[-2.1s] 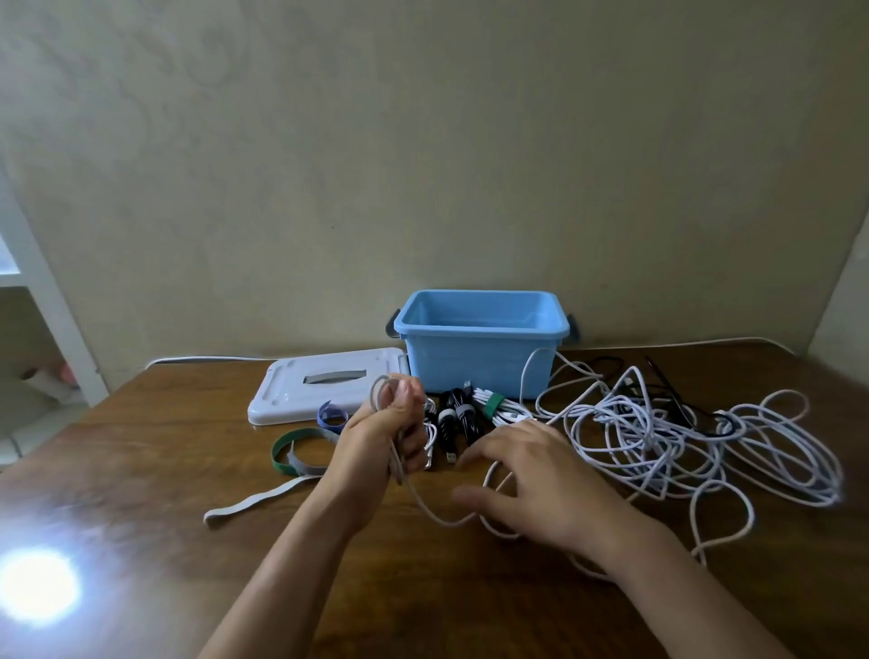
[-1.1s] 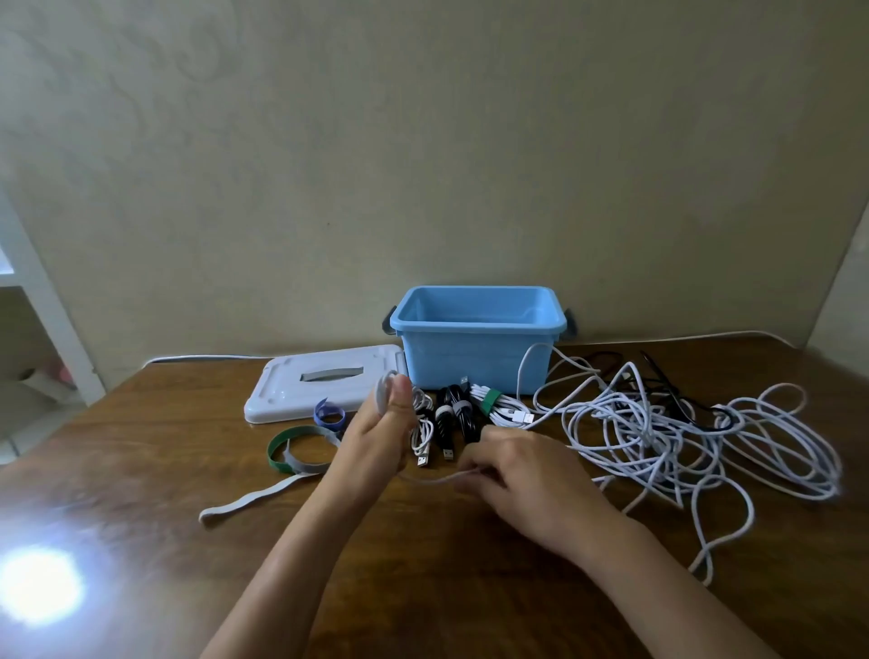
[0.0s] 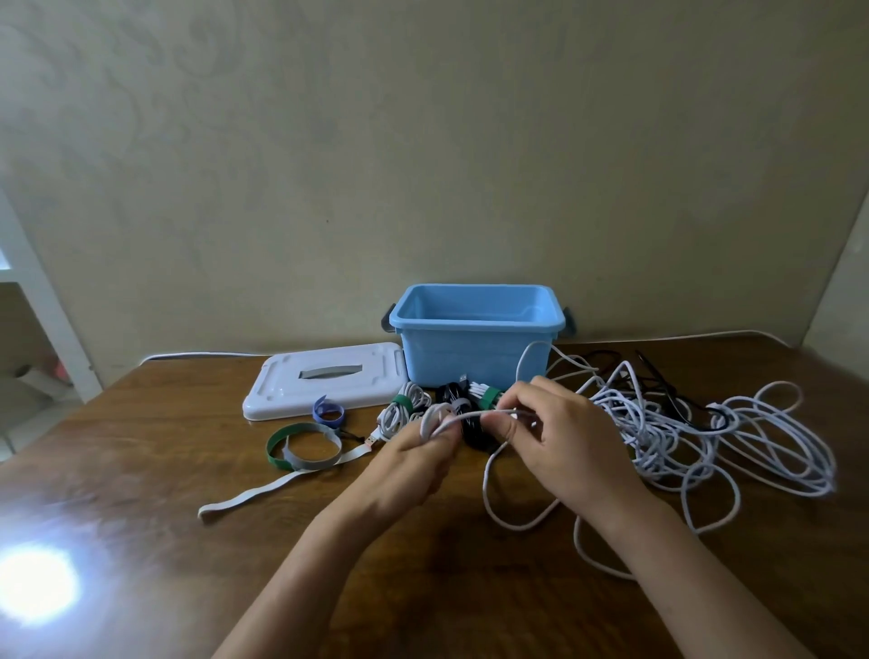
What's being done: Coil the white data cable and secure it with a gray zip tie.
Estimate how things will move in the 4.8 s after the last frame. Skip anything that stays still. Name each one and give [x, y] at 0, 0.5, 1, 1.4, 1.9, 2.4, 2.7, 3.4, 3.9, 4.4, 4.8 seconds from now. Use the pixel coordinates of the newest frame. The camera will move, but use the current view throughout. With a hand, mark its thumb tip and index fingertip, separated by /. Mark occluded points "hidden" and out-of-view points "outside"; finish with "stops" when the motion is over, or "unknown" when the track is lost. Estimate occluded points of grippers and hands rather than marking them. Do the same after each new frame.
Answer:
white data cable: [437, 424] [448, 426] [433, 419] [403, 404] [369, 418] [362, 417] [385, 414] [387, 415] [452, 438] [429, 412] [430, 417]
left hand: [457, 420]/[453, 449] [483, 417]/[476, 457] [458, 399]/[464, 442] [426, 376]/[447, 417] [364, 346]/[381, 398] [375, 363]/[396, 391] [404, 386]/[424, 394] [406, 377]/[428, 400] [511, 438]/[501, 448] [459, 407]/[458, 441] [470, 410]/[479, 423]
right hand: [485, 413]/[499, 420] [480, 410]/[487, 435] [457, 439]/[460, 441] [453, 462]/[452, 465] [493, 454]/[512, 461] [481, 483]/[468, 458] [493, 435]/[478, 443] [427, 525]/[452, 493] [464, 412]/[475, 436] [492, 400]/[500, 408] [469, 421]/[479, 441]

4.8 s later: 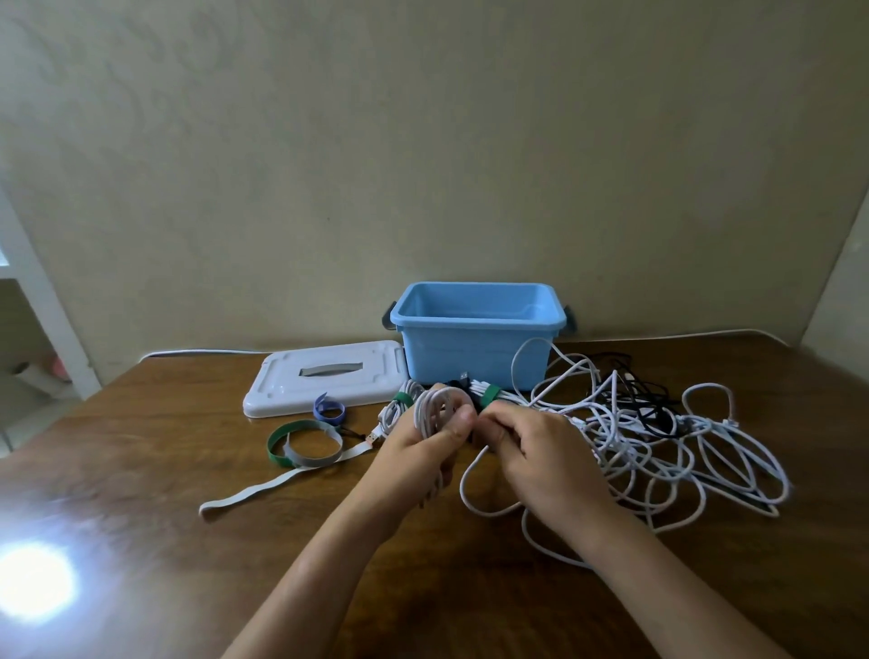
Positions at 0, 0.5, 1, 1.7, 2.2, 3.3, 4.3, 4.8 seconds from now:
white data cable: [432, 414] [443, 423] [397, 405] [331, 386] [391, 404] [498, 476] [434, 408] [422, 404]
tangled pile of white cable: [652, 446] [652, 446] [652, 446] [652, 446] [652, 446] [679, 466] [702, 457] [683, 454]
left hand: [473, 408]/[481, 420] [478, 413]/[488, 431] [421, 372]/[436, 406] [351, 338]/[349, 375] [419, 380]/[428, 398] [547, 490]/[531, 504] [484, 407]/[486, 420] [472, 401]/[476, 410]
right hand: [471, 418]/[481, 438] [462, 437]/[462, 447] [461, 444]/[477, 477] [513, 439]/[545, 444] [494, 457]/[495, 440] [600, 418]/[585, 410] [594, 450]/[587, 447] [583, 466]/[589, 464]

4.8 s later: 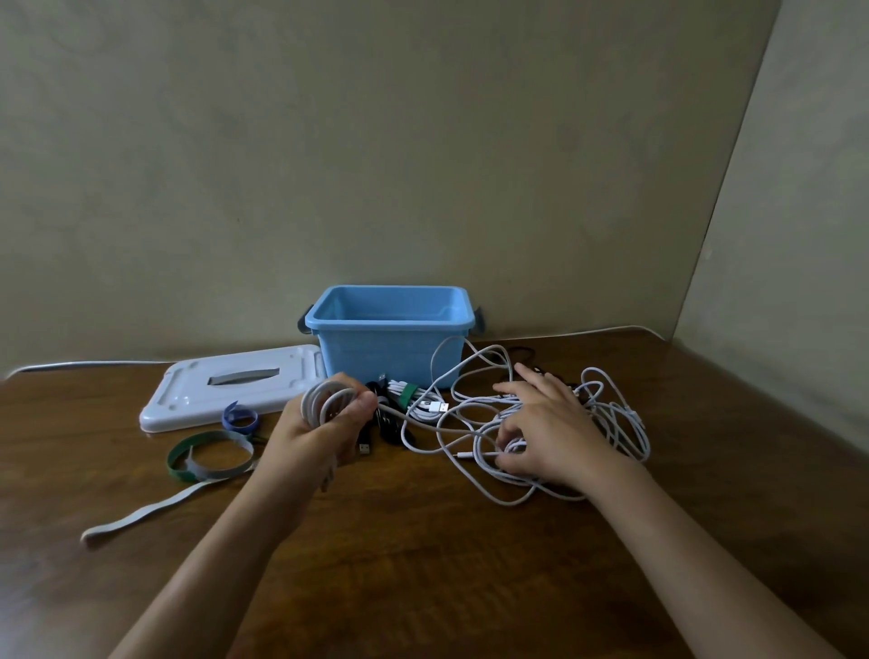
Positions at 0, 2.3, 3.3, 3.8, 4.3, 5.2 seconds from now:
white data cable: [326, 405] [248, 396] [402, 419] [443, 432] [429, 431] [353, 383]
left hand: [375, 399]/[380, 407] [301, 369]/[264, 393] [457, 432]/[437, 435] [473, 446]/[460, 449] [455, 445]/[450, 449] [415, 395]/[396, 388]
right hand: [487, 454]/[493, 452] [493, 440]/[488, 414] [467, 468]/[479, 468] [480, 449]/[490, 453] [513, 434]/[519, 439] [486, 401]/[436, 395]

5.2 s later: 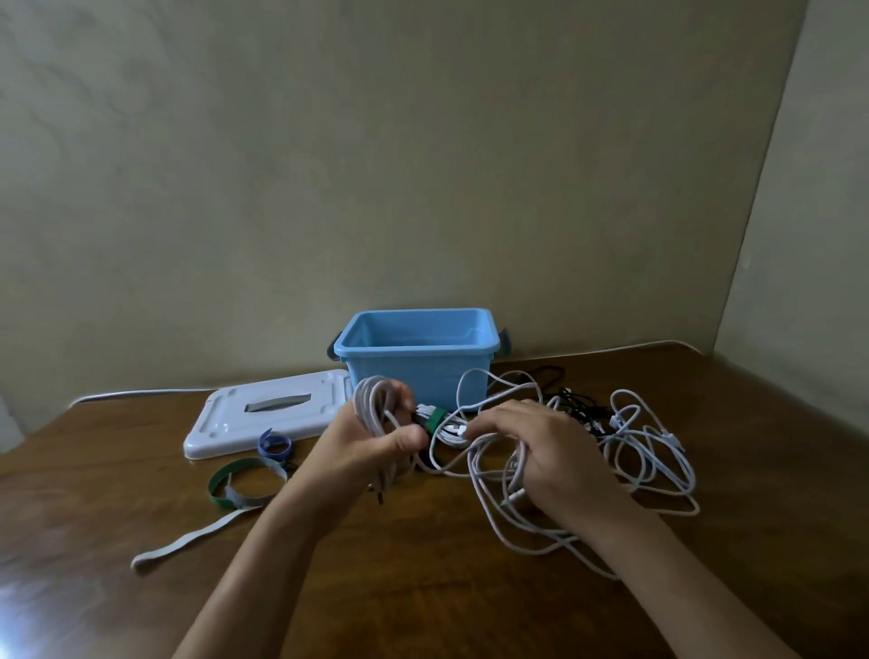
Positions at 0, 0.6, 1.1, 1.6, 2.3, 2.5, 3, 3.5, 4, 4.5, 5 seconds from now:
white data cable: [377, 414] [308, 450] [319, 457] [350, 455] [324, 468] [330, 465] [316, 459] [338, 451] [373, 466] [349, 461] [312, 443]
left hand: [438, 427]/[420, 417] [323, 407]/[348, 434] [334, 416]/[369, 435] [375, 438]/[382, 477] [331, 415]/[362, 450] [358, 428]/[370, 456] [346, 441]/[348, 451] [368, 437]/[382, 452] [396, 471]/[403, 472] [369, 427]/[379, 436] [325, 410]/[349, 439]
right hand: [511, 428]/[461, 422] [384, 552]/[372, 456] [386, 434]/[373, 441] [408, 414]/[402, 437] [411, 438]/[419, 476] [402, 433]/[405, 468] [427, 447]/[410, 455] [409, 443]/[388, 462] [384, 441]/[390, 438] [384, 459]/[391, 473] [404, 487]/[404, 495]

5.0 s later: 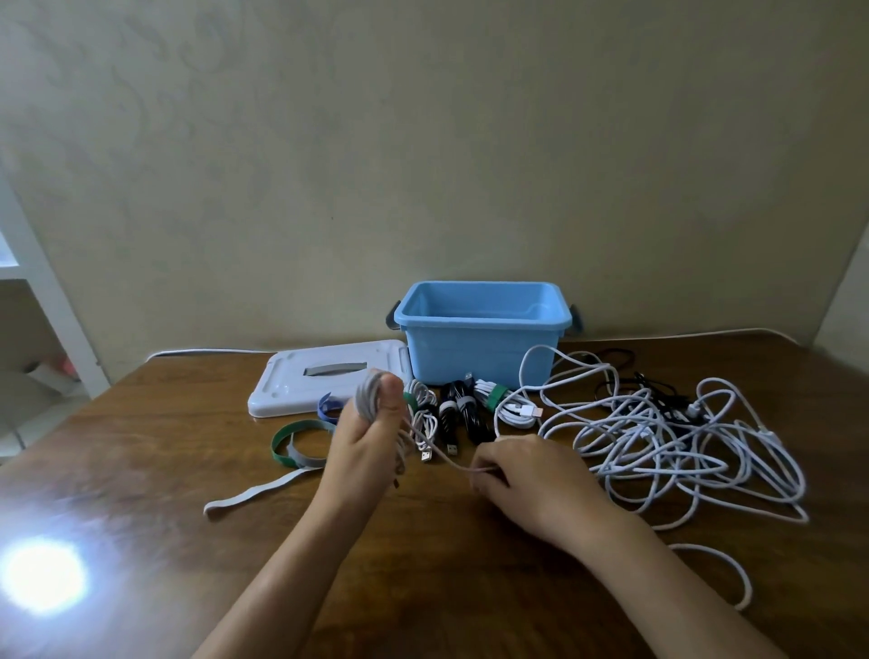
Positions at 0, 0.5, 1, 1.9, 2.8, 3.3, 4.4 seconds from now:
white data cable: [377, 410] [394, 414] [428, 443] [413, 431] [396, 424] [354, 416] [417, 434]
left hand: [396, 377]/[417, 410] [426, 450]/[417, 429] [445, 482]/[445, 448] [431, 449]/[436, 446] [415, 390]/[445, 409] [356, 358]/[370, 395] [462, 425]/[435, 440]
right hand: [468, 464]/[467, 472] [454, 482]/[452, 481] [445, 469]/[449, 484] [477, 417]/[491, 437] [463, 447]/[474, 484] [478, 451]/[512, 484] [480, 397]/[471, 428]

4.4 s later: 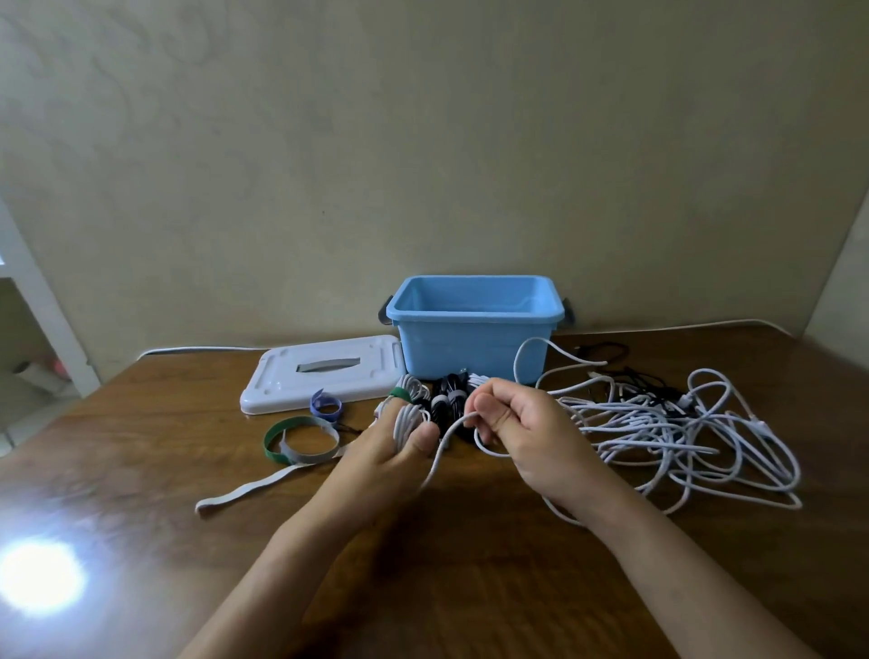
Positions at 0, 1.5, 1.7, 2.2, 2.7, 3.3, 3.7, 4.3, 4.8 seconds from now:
white data cable: [409, 428] [400, 426] [384, 425] [303, 405] [377, 411] [430, 443] [429, 432] [363, 419] [381, 429]
left hand: [453, 419]/[427, 434] [420, 390]/[435, 422] [394, 376]/[408, 412] [308, 346]/[314, 378] [404, 391]/[408, 419] [464, 472]/[443, 442] [453, 445]/[454, 455] [393, 386]/[411, 391] [420, 395]/[441, 378]
right hand: [471, 391]/[462, 422] [440, 444]/[466, 490] [440, 453]/[479, 491] [487, 430]/[523, 468] [463, 484]/[454, 480] [460, 414]/[458, 418] [466, 405]/[490, 426] [480, 420]/[499, 465] [500, 406]/[507, 449]

